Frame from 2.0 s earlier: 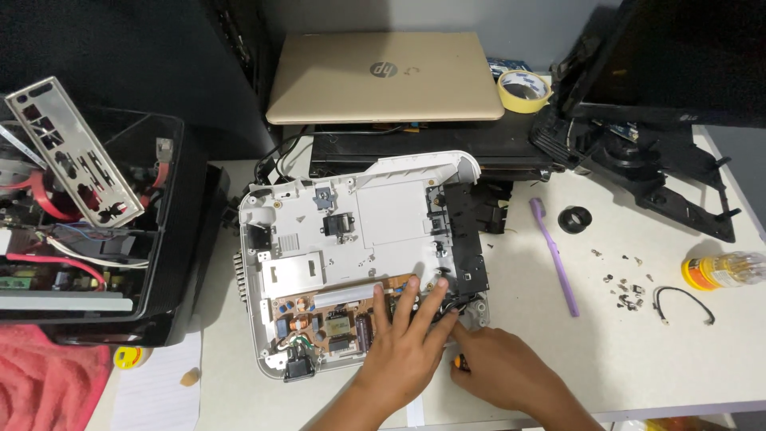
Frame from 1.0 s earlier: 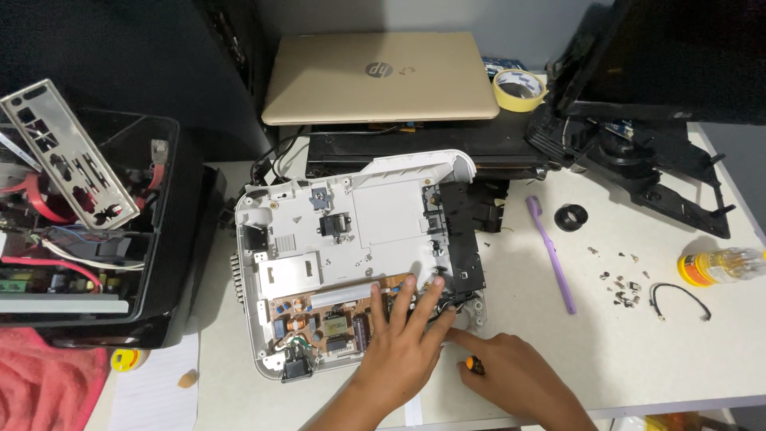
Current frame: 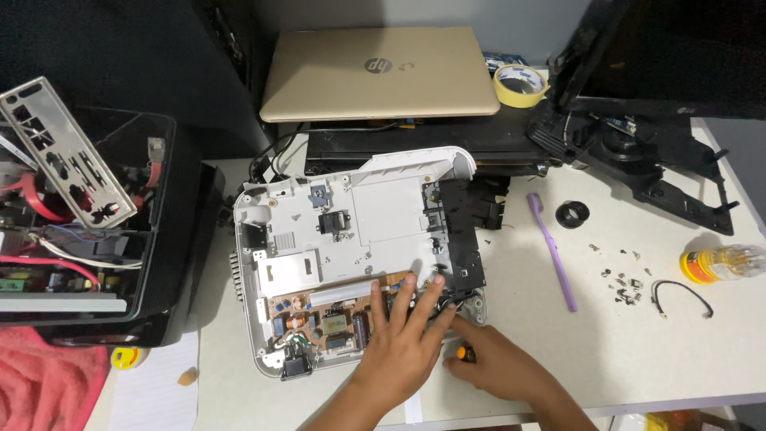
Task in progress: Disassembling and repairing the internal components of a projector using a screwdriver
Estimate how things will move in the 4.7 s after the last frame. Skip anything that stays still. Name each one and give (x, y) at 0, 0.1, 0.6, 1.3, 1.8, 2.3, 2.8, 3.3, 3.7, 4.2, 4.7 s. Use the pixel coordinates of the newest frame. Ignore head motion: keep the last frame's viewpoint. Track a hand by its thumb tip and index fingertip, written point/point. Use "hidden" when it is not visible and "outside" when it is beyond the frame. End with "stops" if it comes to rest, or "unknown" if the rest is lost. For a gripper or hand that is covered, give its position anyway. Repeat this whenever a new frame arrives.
orange and black screwdriver: (466, 353) (464, 356) (462, 350) (485, 349) (484, 351) (495, 339) (482, 334) (476, 338) (479, 340) (484, 343) (476, 341)
left hand: (440, 329)/(451, 307) (439, 330)/(451, 307) (437, 331)/(450, 308) (442, 347)/(444, 344) (453, 356)/(446, 353) (458, 350)/(446, 333) (459, 344)/(447, 314) (456, 341)/(449, 315) stops
right hand: (453, 364)/(438, 335) (451, 366)/(435, 333) (444, 354)/(438, 344) (454, 349)/(452, 353) (454, 350)/(449, 353) (469, 335)/(461, 334) (464, 322)/(462, 315) (467, 319)/(461, 307) (471, 324)/(459, 312) (462, 322)/(461, 317) (463, 320)/(459, 315)

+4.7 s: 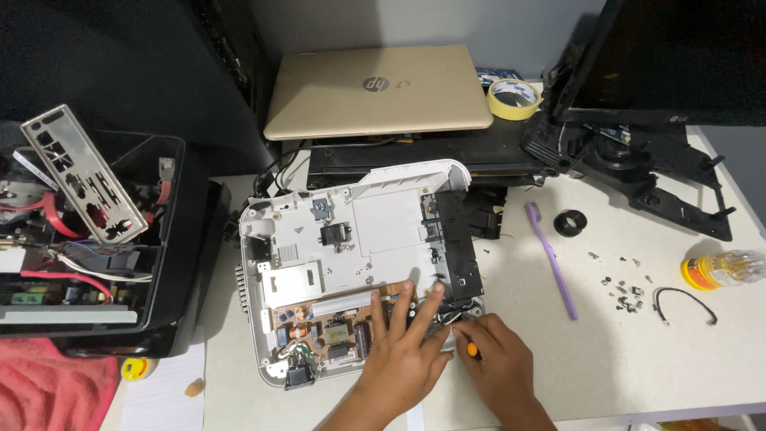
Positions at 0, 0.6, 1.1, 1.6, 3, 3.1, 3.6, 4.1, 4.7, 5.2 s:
orange and black screwdriver: (474, 352) (469, 346) (470, 346) (468, 350) (490, 344) (487, 342) (478, 344) (477, 339) (555, 367) (502, 294)
left hand: (451, 353)/(448, 327) (451, 351)/(446, 326) (450, 350)/(447, 326) (447, 352)/(447, 328) (445, 323)/(444, 300) (448, 322)/(448, 287) (440, 319)/(448, 287) (438, 304)/(449, 283) (431, 310)/(445, 285) (435, 305)/(442, 282)
right hand: (460, 331)/(457, 326) (462, 330)/(460, 323) (460, 326)/(461, 323) (460, 325)/(457, 323) (467, 332)/(464, 337) (468, 332)/(464, 337) (464, 332)/(462, 325) (465, 330)/(463, 322) (539, 348)/(529, 329) (459, 327)/(467, 337)

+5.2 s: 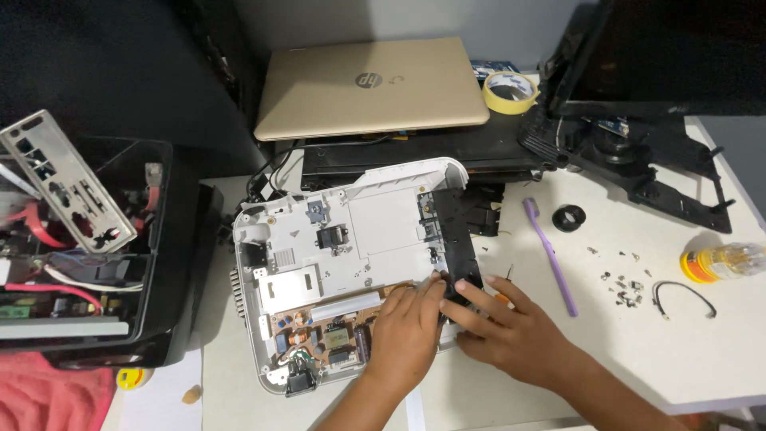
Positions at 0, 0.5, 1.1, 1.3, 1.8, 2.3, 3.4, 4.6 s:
orange and black screwdriver: (500, 297) (500, 297) (500, 297) (516, 301) (485, 361) (467, 377) (461, 365) (507, 369)
right hand: (459, 330)/(466, 339) (462, 334)/(468, 342) (448, 334)/(455, 340) (460, 335)/(454, 337) (481, 356)/(450, 340) (467, 377)/(447, 351) (442, 361)/(446, 358) (486, 360)/(480, 353)

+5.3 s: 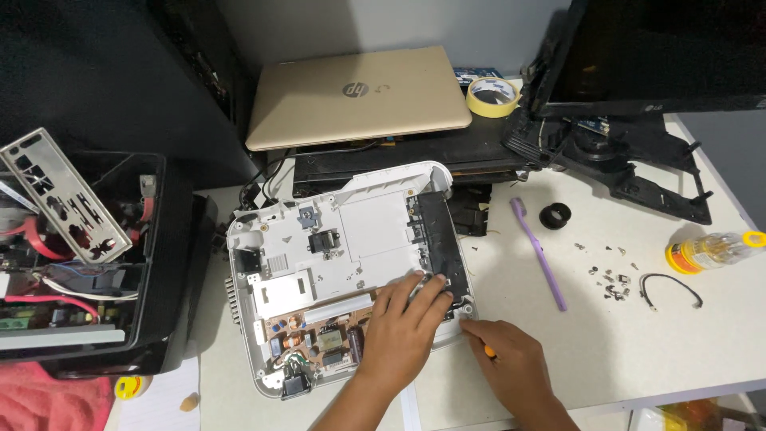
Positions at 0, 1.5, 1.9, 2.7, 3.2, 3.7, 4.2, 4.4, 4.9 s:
orange and black screwdriver: (491, 352) (529, 353) (529, 354) (493, 331) (491, 331) (493, 326) (491, 327) (491, 329) (493, 320)
left hand: (428, 307)/(447, 294) (428, 314)/(450, 301) (427, 314)/(452, 300) (436, 312)/(456, 300) (435, 313)/(451, 296) (436, 313)/(455, 299) (454, 330)/(450, 295) (453, 320)/(428, 278) (444, 315)/(435, 274)
right hand: (471, 334)/(462, 324) (459, 337)/(457, 323) (461, 340)/(455, 324) (476, 317)/(479, 277) (476, 315)/(478, 280) (476, 313)/(478, 275) (475, 313)/(479, 275) (474, 313)/(477, 276) (471, 310)/(473, 264)

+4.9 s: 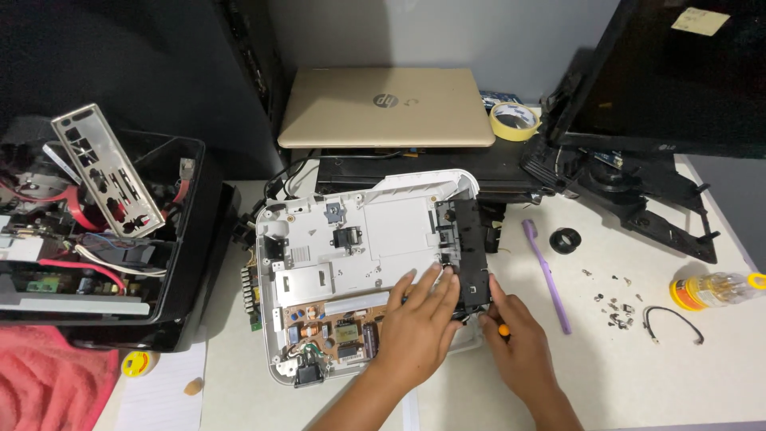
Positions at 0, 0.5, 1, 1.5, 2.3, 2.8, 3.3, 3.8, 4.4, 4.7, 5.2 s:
orange and black screwdriver: (505, 332) (506, 328) (506, 327) (506, 360) (495, 356) (539, 334) stops
left hand: (462, 320)/(457, 279) (460, 315)/(459, 285) (459, 315)/(460, 281) (453, 308)/(463, 279) (445, 308)/(462, 281) (442, 308)/(461, 282) (439, 305)/(462, 280) (437, 305)/(461, 279) (449, 308)/(461, 279) stops
right hand: (485, 320)/(491, 275) (486, 318)/(491, 273) (486, 319)/(490, 271) (482, 343)/(475, 333) (477, 341)/(467, 334) (474, 342)/(471, 332) (468, 327)/(464, 319) (466, 324)/(467, 318) (466, 325)/(466, 321) (466, 328)/(462, 322) (473, 333)/(462, 321)

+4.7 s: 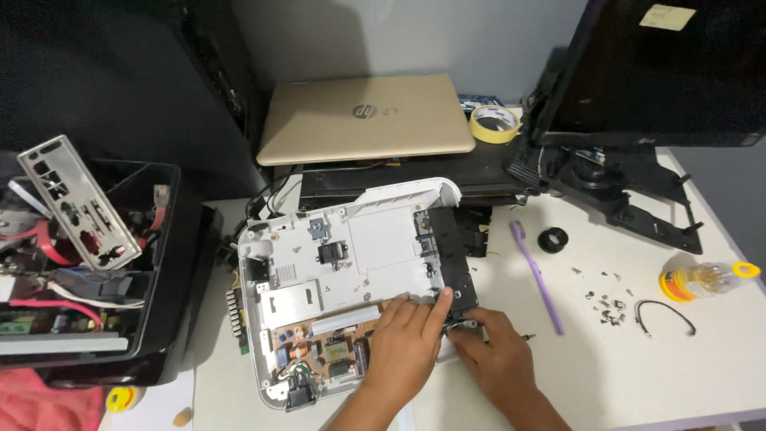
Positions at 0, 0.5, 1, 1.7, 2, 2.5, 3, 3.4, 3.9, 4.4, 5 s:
orange and black screwdriver: (527, 338) (527, 338) (527, 338) (481, 332) (480, 333) (473, 334) (459, 334) (465, 333) (468, 346) stops
right hand: (458, 337)/(454, 331) (465, 341)/(454, 330) (485, 340)/(466, 329) (484, 343)/(498, 327) (485, 340)/(494, 324) (473, 341)/(481, 323) (460, 343)/(462, 323) (471, 343)/(473, 327) (468, 362)/(474, 348) (469, 362)/(477, 348) (478, 366)/(469, 350)

